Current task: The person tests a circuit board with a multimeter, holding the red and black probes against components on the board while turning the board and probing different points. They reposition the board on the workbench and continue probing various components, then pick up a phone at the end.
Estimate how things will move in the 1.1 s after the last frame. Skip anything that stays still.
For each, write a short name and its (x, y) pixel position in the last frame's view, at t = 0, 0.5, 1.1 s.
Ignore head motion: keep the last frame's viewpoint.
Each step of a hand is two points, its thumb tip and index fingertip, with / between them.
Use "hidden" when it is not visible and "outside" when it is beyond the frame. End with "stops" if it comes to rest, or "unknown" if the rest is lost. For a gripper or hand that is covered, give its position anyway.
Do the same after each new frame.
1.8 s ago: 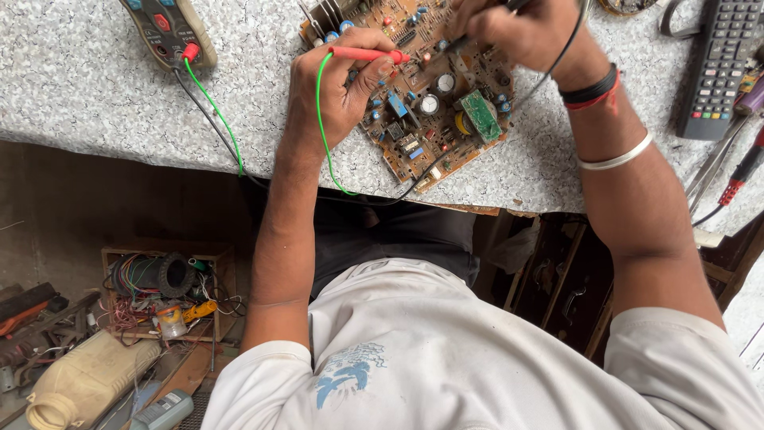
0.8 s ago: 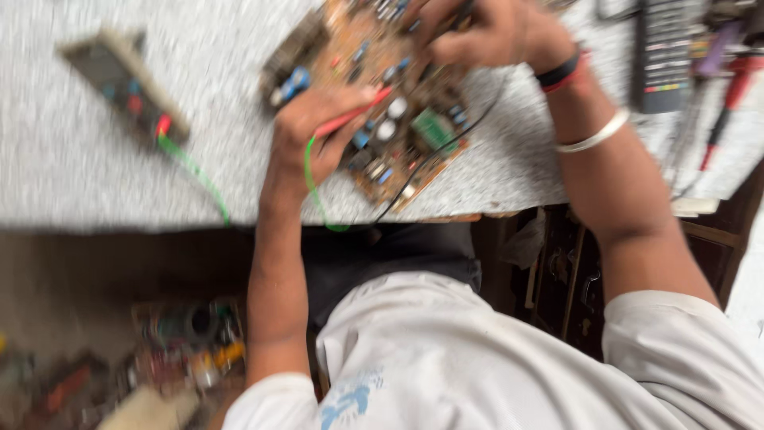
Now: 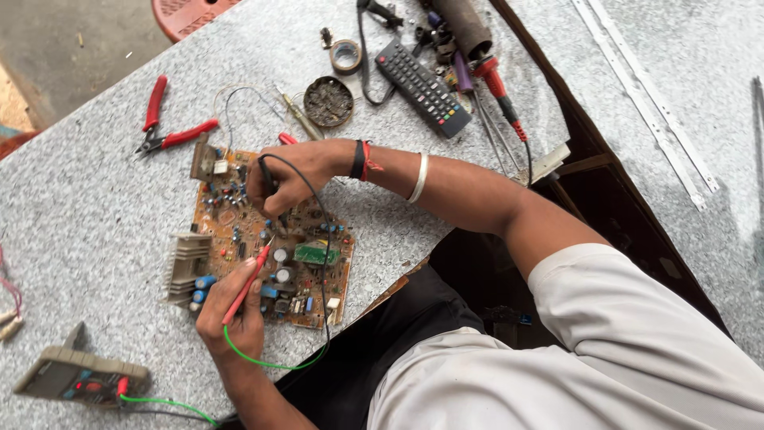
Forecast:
red multimeter probe with green lead: (246, 284) (247, 283) (190, 293)
black multimeter probe: (267, 185) (270, 181) (251, 137)
left hand: (257, 277)/(249, 261) (256, 273)/(250, 259) (197, 283)/(184, 272)
right hand: (274, 213)/(281, 215) (275, 213)/(275, 210) (228, 148)/(216, 149)

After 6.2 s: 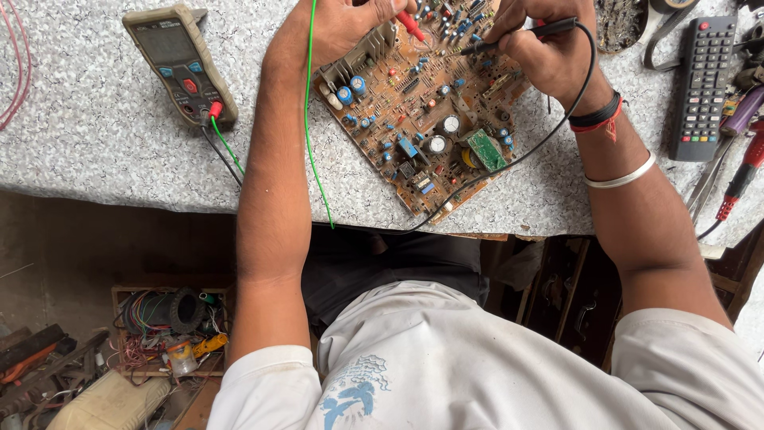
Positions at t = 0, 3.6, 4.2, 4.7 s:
red multimeter probe with green lead: (403, 19) (431, 48) (429, 42) (427, 40)
black multimeter probe: (519, 36) hidden (509, 44) (518, 13)
left hand: (399, 3)/(403, 3) (450, 66)/(457, 51) (447, 57)/(452, 40) (441, 57)/(452, 40)

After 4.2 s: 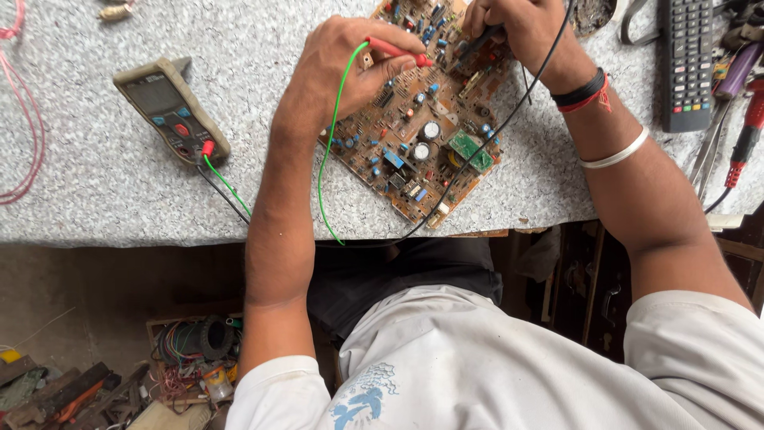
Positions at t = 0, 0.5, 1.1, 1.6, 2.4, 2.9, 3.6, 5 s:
red multimeter probe with green lead: (398, 53) (396, 50) (395, 54) (363, 58) (365, 20) (381, 32) (388, 26) (404, 24)
black multimeter probe: (482, 39) (481, 10) outside outside (468, 3) (440, 56) outside (463, 25)
thin wire with white connector: hidden outside outside outside (434, 5) (433, 28) (432, 58) (420, 62)
left hand: (417, 63)/(420, 47) (412, 65)/(420, 47) (406, 61)/(414, 44) (376, 68)/(387, 44) (374, 23)/outside (401, 45)/(403, 16) (396, 38)/(409, 8) (428, 59)/(436, 7)
right hand: (494, 13)/(490, 31) (459, 4)/outside (469, 2)/outside outside (459, 39)/(448, 21) (436, 93)/(422, 79) (460, 16)/outside (439, 52)/(443, 37)

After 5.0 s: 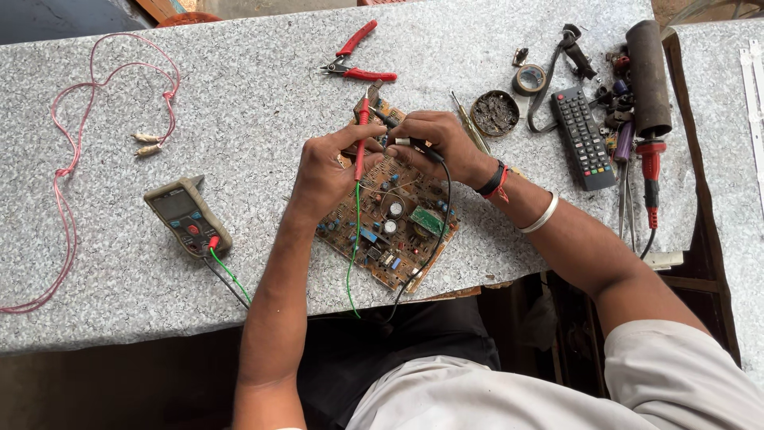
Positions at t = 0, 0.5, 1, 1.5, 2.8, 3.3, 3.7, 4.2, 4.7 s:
red multimeter probe with green lead: (362, 137) (343, 132) (335, 137) (312, 132) (171, 128) (156, 137) (276, 128) (348, 151) (343, 158)
black multimeter probe: (406, 134) (436, 102) (475, 73) (478, 59) (434, 91) (432, 94) (429, 97) (415, 115) (404, 135)
thin wire with white connector: (376, 161) (373, 137) (388, 108) (374, 99) (168, 96) (175, 149) (158, 175) stops
left hand: (383, 159)/(383, 125) (366, 143)/(363, 124) (355, 143)/(359, 133) (329, 140)/(331, 127) (194, 115)/(188, 109) (188, 126)/(183, 117) (279, 124)/(299, 119) (366, 153)/(371, 126) (373, 163)/(373, 139)
right hand: (391, 153)/(393, 143) (416, 112)/(423, 114) (458, 63)/(452, 72) (457, 56)/(455, 58) (413, 100)/(411, 90) (412, 101)/(411, 92) (408, 105)/(407, 97) (396, 134)/(389, 114) (393, 150)/(385, 142)

